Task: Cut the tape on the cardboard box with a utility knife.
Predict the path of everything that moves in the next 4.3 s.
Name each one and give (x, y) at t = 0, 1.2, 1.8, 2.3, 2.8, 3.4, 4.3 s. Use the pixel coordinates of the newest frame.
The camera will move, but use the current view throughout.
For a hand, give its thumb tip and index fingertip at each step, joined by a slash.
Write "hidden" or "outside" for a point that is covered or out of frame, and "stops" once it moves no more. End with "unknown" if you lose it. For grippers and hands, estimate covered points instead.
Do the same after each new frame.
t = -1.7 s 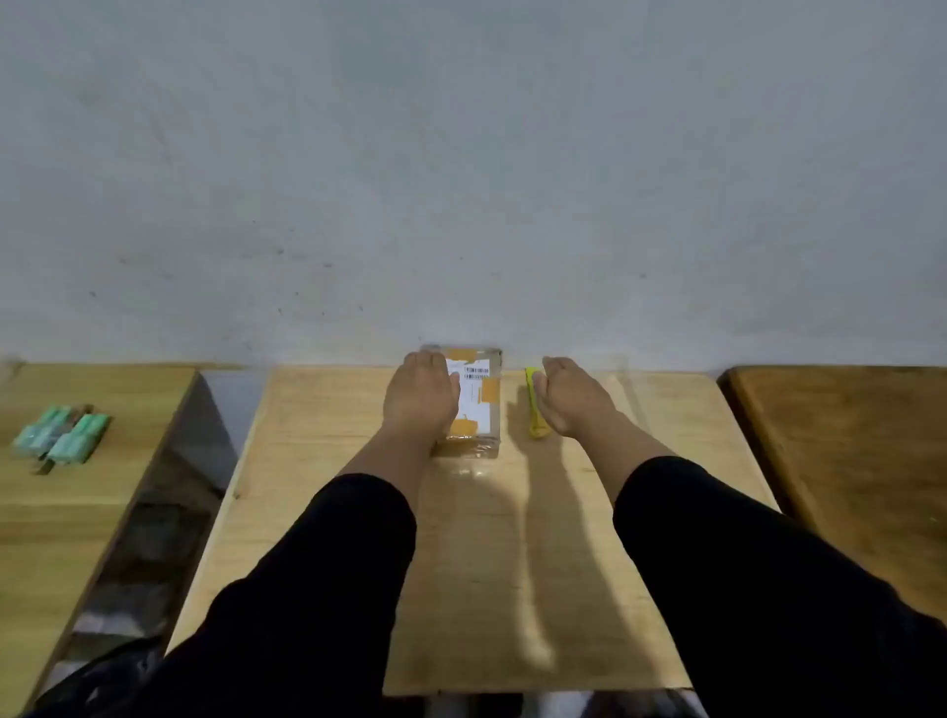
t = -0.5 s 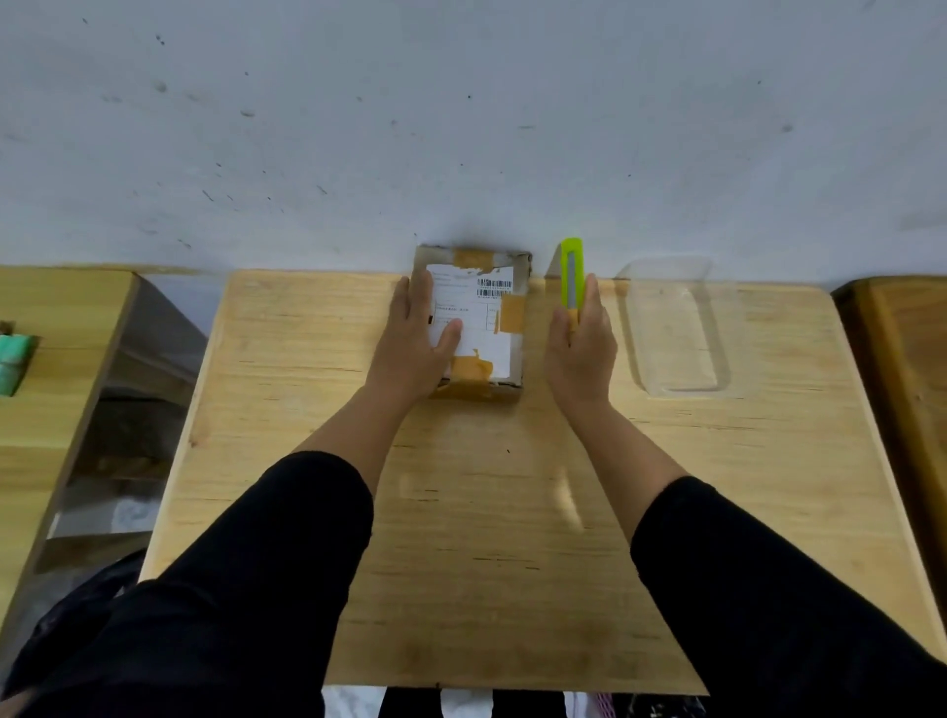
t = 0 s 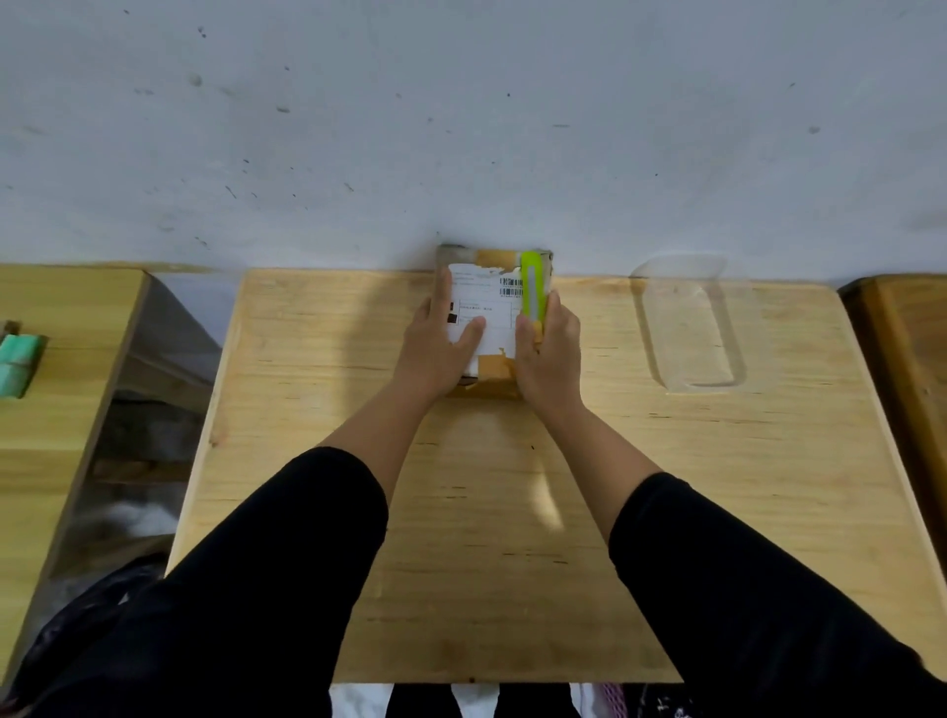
cardboard box with white label: (493, 318) (489, 501) stops
yellow-green utility knife: (533, 293) (561, 451) (540, 456) (539, 439) (512, 391) (523, 387) (605, 486)
left hand: (477, 315)/(442, 261) (465, 487)/(424, 426) (463, 483)/(415, 423) stops
right hand: (526, 315)/(548, 289) (568, 491)/(564, 467) (545, 476)/(544, 431) (560, 459)/(535, 413) (543, 384)/(499, 376) (557, 380)/(508, 378) (624, 513)/(601, 461)

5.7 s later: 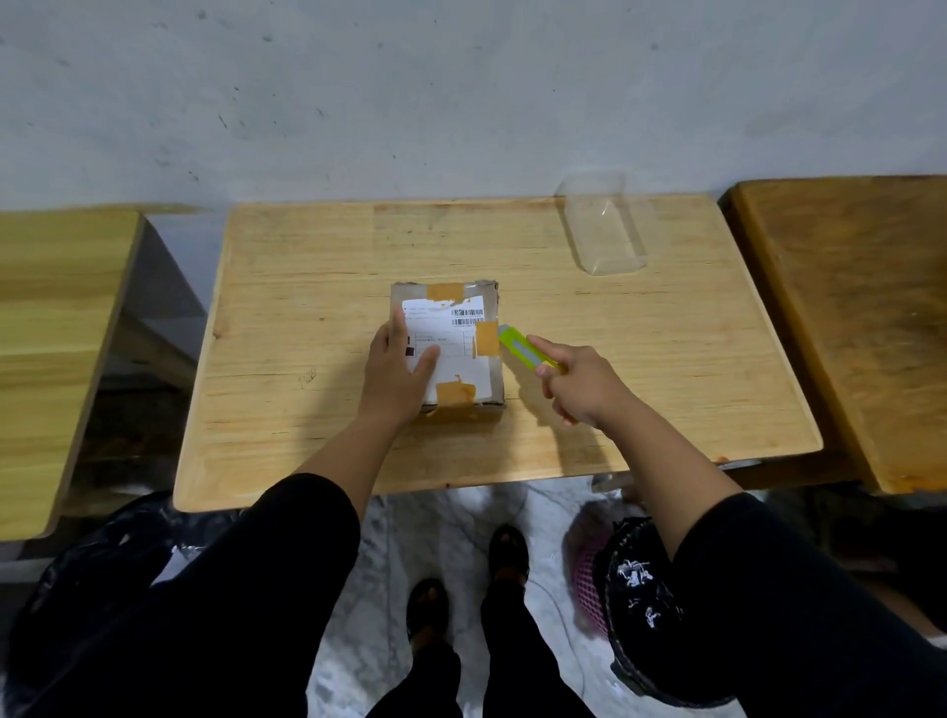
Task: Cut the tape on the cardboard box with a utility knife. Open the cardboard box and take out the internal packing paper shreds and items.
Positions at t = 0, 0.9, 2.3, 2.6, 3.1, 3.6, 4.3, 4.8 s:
yellow-green utility knife: (530, 352) (538, 402) (535, 410) (510, 401) (514, 396) (513, 397) (537, 243) (524, 218)
right hand: (541, 367)/(528, 334) (552, 415)/(535, 377) (555, 411)/(520, 381) (507, 402)/(511, 367) (518, 413)/(518, 369) (514, 437)/(526, 382) (540, 274)/(548, 253) (514, 250)/(523, 235)

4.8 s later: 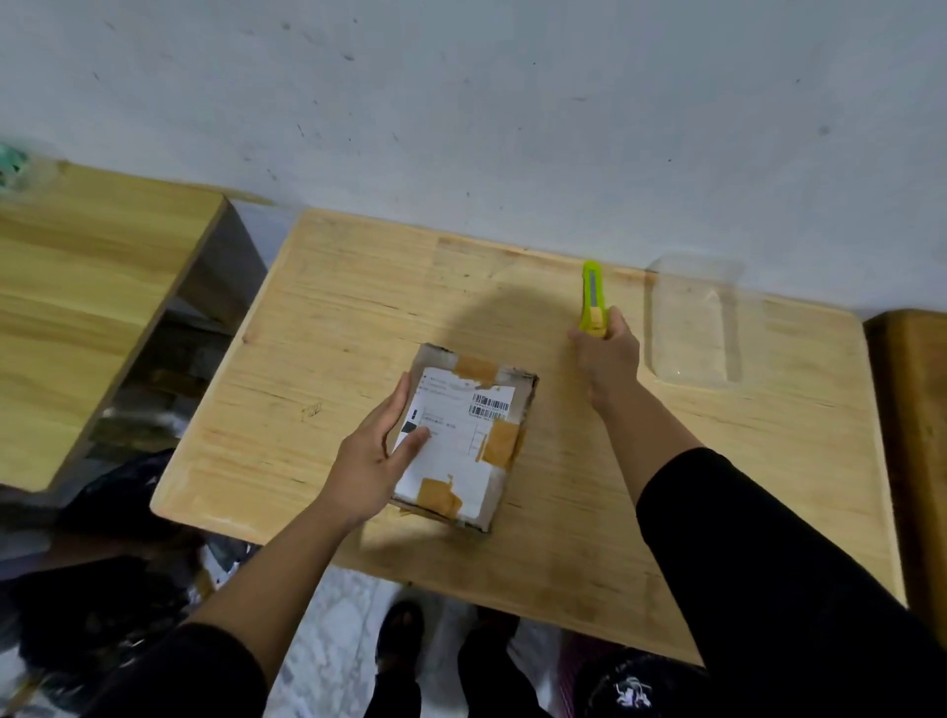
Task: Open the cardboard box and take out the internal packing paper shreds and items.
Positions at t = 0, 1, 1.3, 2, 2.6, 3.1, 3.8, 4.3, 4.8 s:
cardboard box with white label: (460, 440) (476, 416) (471, 410) (467, 407) (471, 411) (471, 412) (471, 421) (477, 399) (480, 396)
yellow-green utility knife: (593, 299) (572, 318) stops
left hand: (428, 424)/(405, 366) (402, 465)/(372, 396) (400, 422)/(388, 378) (423, 463)/(382, 378) (430, 464)/(391, 387) (431, 467)/(396, 389) (432, 465)/(397, 392) (439, 457)/(395, 384) (439, 455)/(393, 387)
right hand: (572, 331)/(590, 315) (536, 433)/(565, 400) (506, 495)/(539, 457) (507, 476)/(503, 482) (517, 475)/(511, 486) (514, 481)/(509, 479) (542, 448)/(542, 433) (574, 328)/(599, 287) (492, 399)/(525, 342)

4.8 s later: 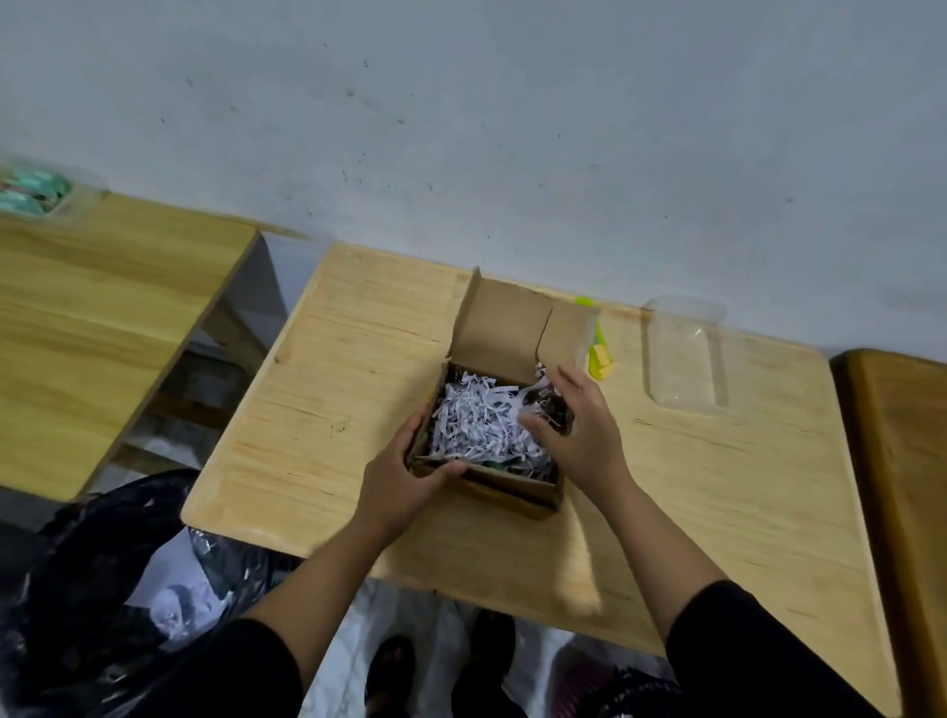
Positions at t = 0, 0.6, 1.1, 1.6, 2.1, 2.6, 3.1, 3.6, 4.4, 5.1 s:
bunch of white paper shreds: (485, 422) (485, 422) (490, 420) (500, 418) (501, 429) (494, 433) (492, 432) (496, 423) (516, 373) (733, 446)
left hand: (470, 464)/(424, 403) (457, 463)/(423, 402) (452, 434)/(456, 380) (492, 450)/(496, 377) (474, 461)/(499, 379) (470, 452)/(496, 376) (468, 432)/(493, 376) (483, 423)/(497, 371) (502, 404)/(531, 337) (695, 490)/(749, 417)
right hand: (518, 413)/(546, 364) (504, 471)/(534, 409) (501, 461)/(524, 388) (489, 438)/(519, 372) (496, 471)/(510, 391) (485, 471)/(507, 386) (490, 453)/(506, 386) (485, 449)/(505, 387) (499, 428)/(526, 347) (736, 513)/(756, 420)

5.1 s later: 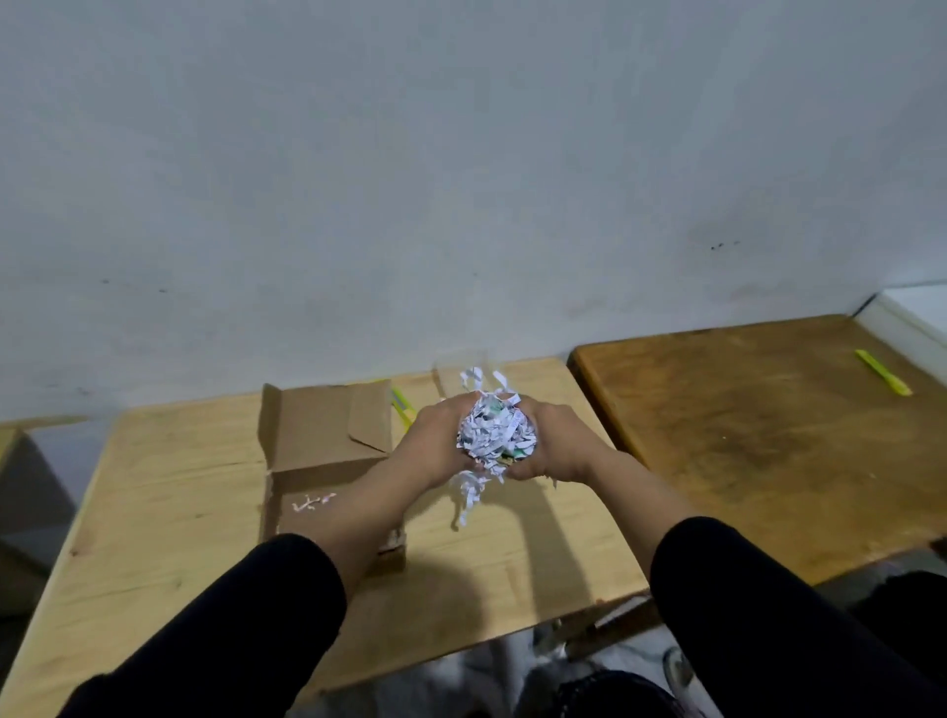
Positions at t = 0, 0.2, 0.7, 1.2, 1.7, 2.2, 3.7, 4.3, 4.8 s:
bunch of white paper shreds: (494, 432) (519, 470) (513, 491) (513, 490) (502, 478) (500, 488) (505, 499) (506, 496) (516, 489)
mint-green stapler: hidden hidden hidden hidden hidden (512, 466) (499, 475) (507, 452) (536, 406)
left hand: (481, 473)/(493, 408) (518, 496)/(516, 452) (512, 531)/(489, 461) (483, 487)/(483, 473) (498, 492)/(487, 480) (509, 463)/(504, 439) (483, 486)/(472, 453) (474, 485)/(450, 451) (466, 487)/(450, 455)
right hand: (508, 475)/(500, 409) (534, 509)/(521, 448) (523, 525)/(509, 449) (532, 468)/(527, 459) (526, 489)/(516, 467) (517, 471)/(510, 442) (531, 467)/(516, 455) (524, 463)/(519, 440) (556, 425)/(558, 404)

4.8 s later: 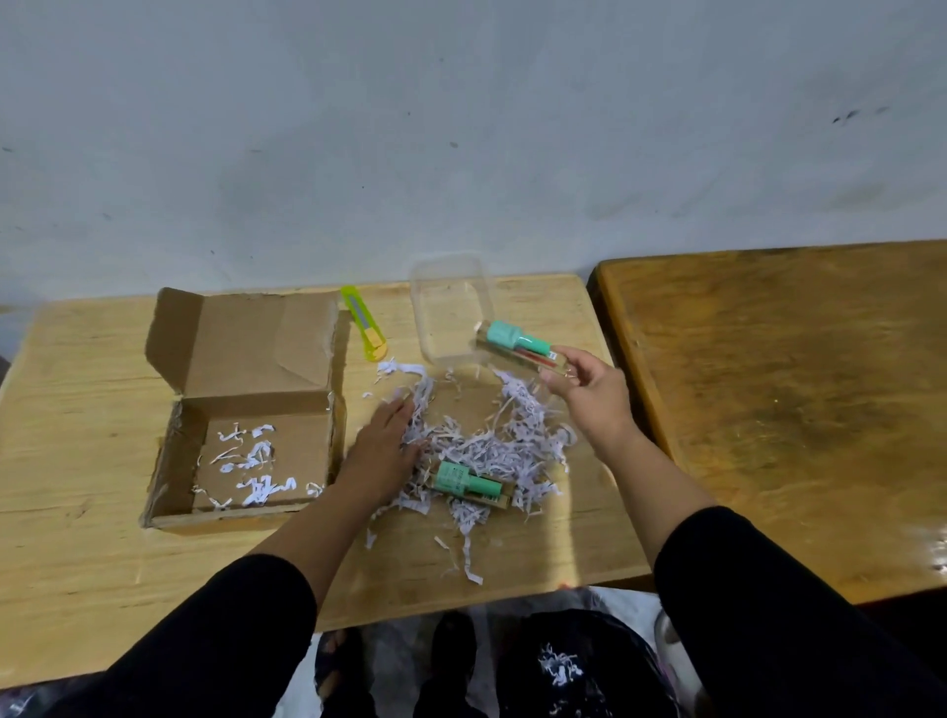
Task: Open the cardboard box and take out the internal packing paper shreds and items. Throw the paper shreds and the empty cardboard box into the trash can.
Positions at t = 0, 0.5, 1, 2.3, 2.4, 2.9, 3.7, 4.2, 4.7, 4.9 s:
bunch of white paper shreds: (485, 444) (477, 447) (475, 447) (452, 452) (458, 450) (463, 449) (470, 448) (459, 445) stops
mint-green stapler: (521, 346) (546, 320) stops
mint-green stapler: (471, 484) (471, 484) (471, 484) (503, 429) (516, 403) (548, 346) stops
left hand: (422, 436)/(412, 395) (415, 435)/(410, 393) (422, 430)/(412, 389) (440, 491)/(442, 444) (440, 490)/(443, 447) (438, 481)/(444, 446) (414, 431)/(408, 405) (397, 499)/(371, 448) (460, 580)/(388, 474) (463, 560)/(383, 447)
right hand: (540, 376)/(549, 347) (560, 333)/(577, 321) (552, 346)/(557, 330) (524, 455)/(531, 421) (536, 432)/(546, 402) (562, 361)/(576, 347) (555, 403)/(567, 370) (504, 501)/(547, 447) (481, 577)/(561, 465) (499, 553)/(548, 438)

